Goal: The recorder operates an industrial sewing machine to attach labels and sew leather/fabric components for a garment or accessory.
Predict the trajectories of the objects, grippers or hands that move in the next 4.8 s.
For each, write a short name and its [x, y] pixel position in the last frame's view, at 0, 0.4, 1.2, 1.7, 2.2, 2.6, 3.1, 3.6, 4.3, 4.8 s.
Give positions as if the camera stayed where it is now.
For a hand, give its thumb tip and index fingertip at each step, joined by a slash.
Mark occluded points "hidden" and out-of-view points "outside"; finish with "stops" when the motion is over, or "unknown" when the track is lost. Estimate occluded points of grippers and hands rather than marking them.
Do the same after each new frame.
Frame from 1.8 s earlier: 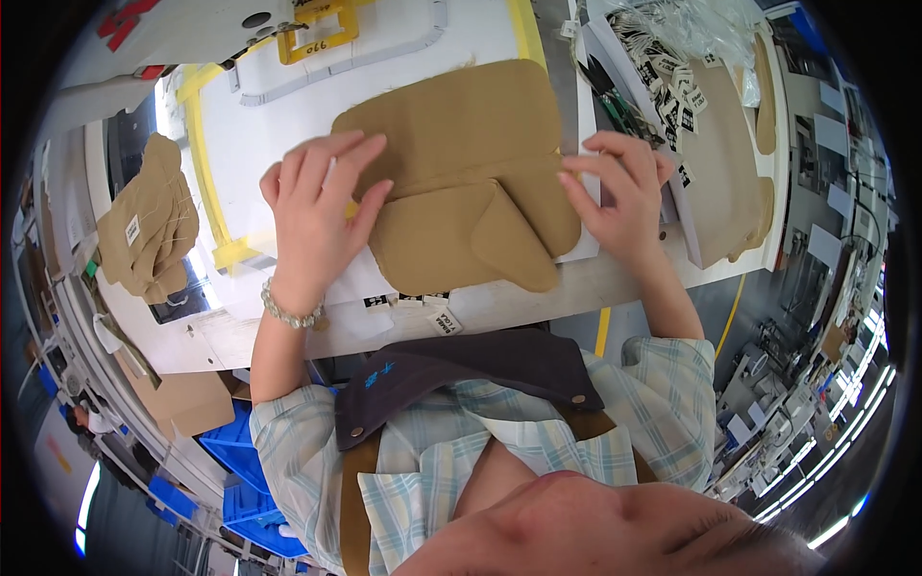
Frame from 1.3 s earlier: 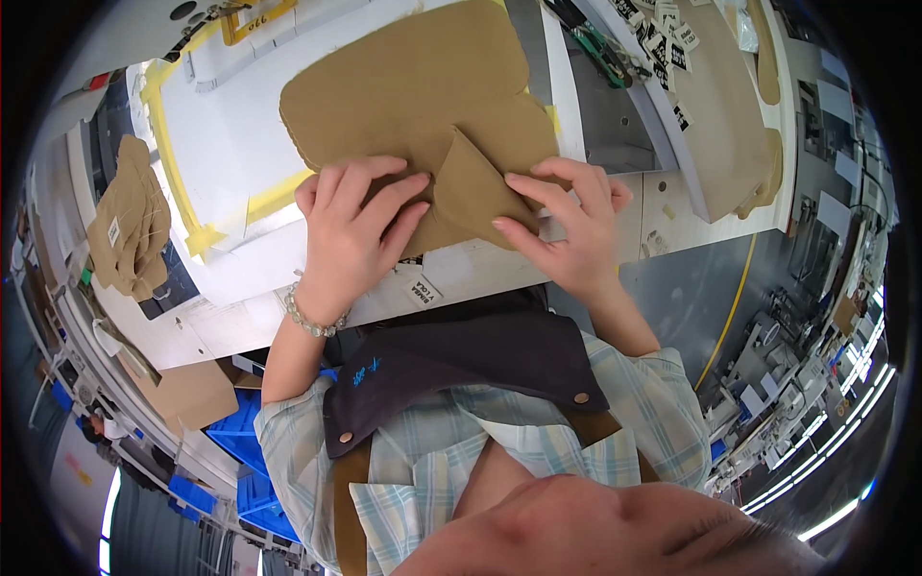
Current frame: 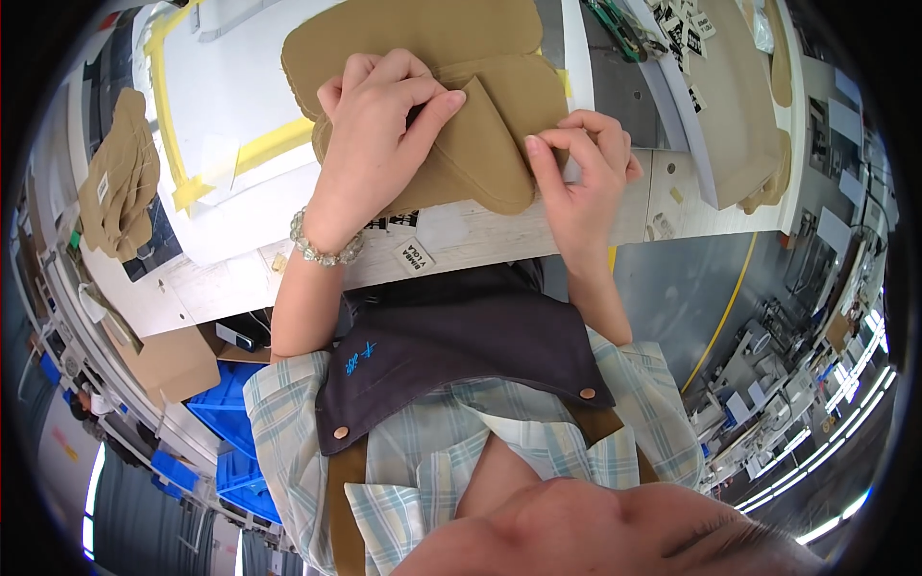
stack of tan fabric pieces: [458, 147] [471, 141] [445, 137] [451, 131] [559, 190] [494, 137] [461, 131] [433, 132] [426, 135] [455, 128]
left hand: [458, 102]/[443, 107] [458, 136]/[500, 93] [365, 152]/[333, 94] [383, 154]/[356, 84] [502, 207]/[452, 18] [425, 171]/[428, 125] [402, 142]/[384, 73] [403, 141]/[378, 77] stops
right hand: [522, 146]/[533, 147] [531, 183]/[583, 133] [538, 159]/[564, 117] [440, 213]/[438, 176] [558, 207]/[589, 145] [607, 133]/[606, 100] [571, 138]/[571, 102] [518, 169]/[510, 140] [485, 190]/[473, 173] [567, 133]/[584, 104]

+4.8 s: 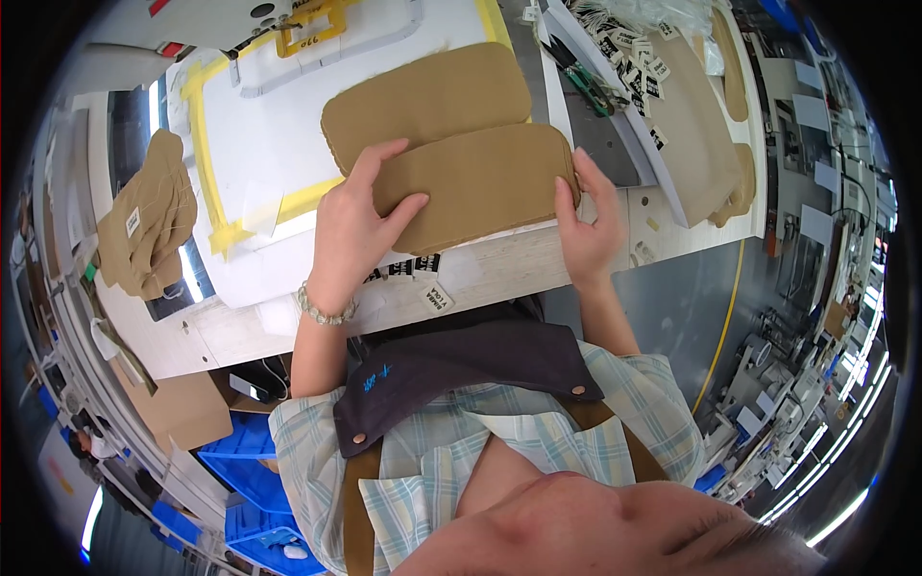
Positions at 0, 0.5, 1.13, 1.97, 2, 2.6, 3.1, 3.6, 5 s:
stack of tan fabric pieces: [473, 186] [469, 181] [496, 234] [471, 190] [467, 191] [452, 195] [447, 196] [437, 199] [441, 203]
stack of tan fabric pieces: [428, 96] [428, 96] [428, 96] [428, 96] [428, 96] [428, 96] [428, 96] [454, 96] [433, 126]
left hand: [421, 196]/[401, 146] [397, 192]/[375, 130] [462, 249]/[425, 120] [424, 196]/[410, 140] [422, 195]/[408, 140] [421, 192]/[406, 139] [411, 191]/[402, 148] [433, 84]/[444, 40] [403, 114]/[444, 104]
right hand: [555, 183]/[567, 157] [550, 180]/[566, 150] [498, 258]/[513, 206] [547, 195]/[548, 165] [540, 203]/[538, 173] [505, 232]/[490, 217] [513, 230]/[495, 204] [503, 234]/[486, 206] [495, 234]/[481, 215]

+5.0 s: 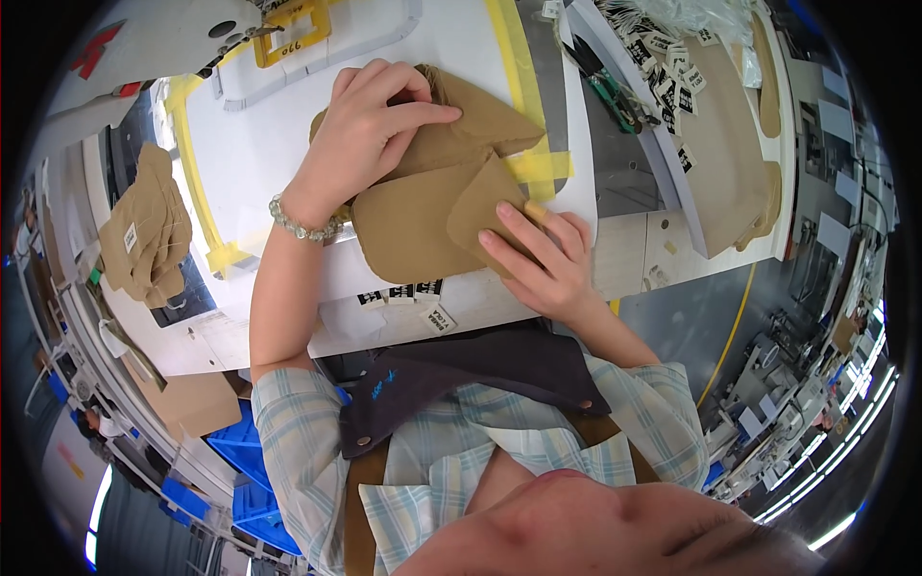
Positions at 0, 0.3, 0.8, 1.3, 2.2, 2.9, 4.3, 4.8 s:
stack of tan fabric pieces: [447, 219] [446, 224] [474, 215] [480, 221] [473, 208] stops
stack of tan fabric pieces: [439, 132] [440, 132] [433, 104] [433, 104] [433, 104] [433, 104] hidden hidden
tan fabric piece: hidden hidden hidden hidden [485, 232] [483, 243] [437, 132] [432, 132]
left hand: [404, 122]/[449, 113] [413, 121]/[450, 115] [424, 194]/[430, 159] [425, 203]/[427, 178] [389, 243]/[397, 247] [380, 233]/[399, 231] [351, 137]/[345, 120] [344, 144]/[349, 112]
right hand: [503, 253]/[488, 237] [525, 249]/[509, 236] [552, 218]/[575, 174] [554, 219]/[588, 174] [585, 224]/[558, 224] [560, 224]/[560, 222] [525, 122]/[520, 88] [529, 120]/[514, 99]

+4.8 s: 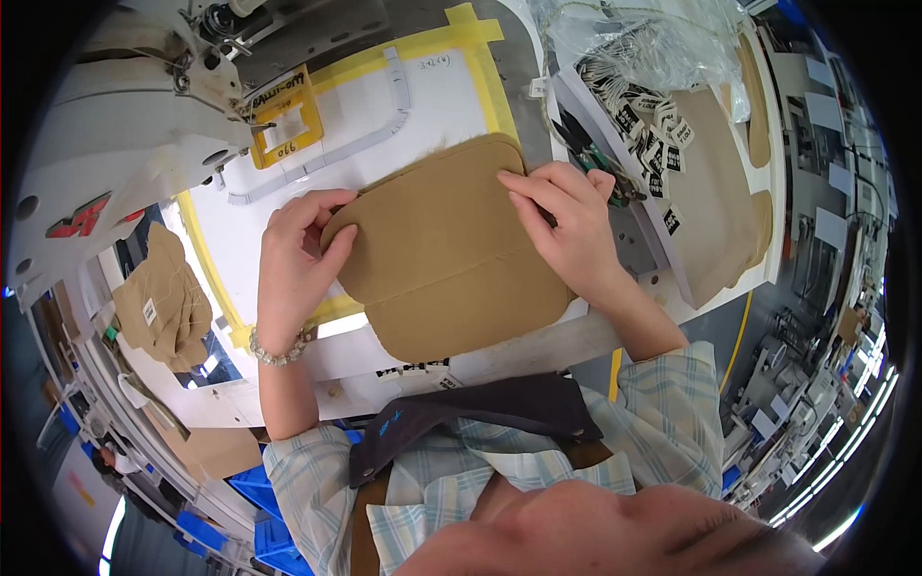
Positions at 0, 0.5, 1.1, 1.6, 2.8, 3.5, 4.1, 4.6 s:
left hand: [348, 231]/[350, 200] [346, 235]/[349, 197] [426, 218]/[442, 174] [430, 214]/[437, 178] [477, 155]/[487, 141] [427, 171]/[465, 172] [419, 160]/[462, 168] [409, 164]/[462, 169]
right hand: [520, 198]/[505, 181] [518, 202]/[502, 182] [509, 224]/[496, 196] [493, 245]/[488, 221] [501, 248]/[487, 220] [504, 253]/[489, 223] stops

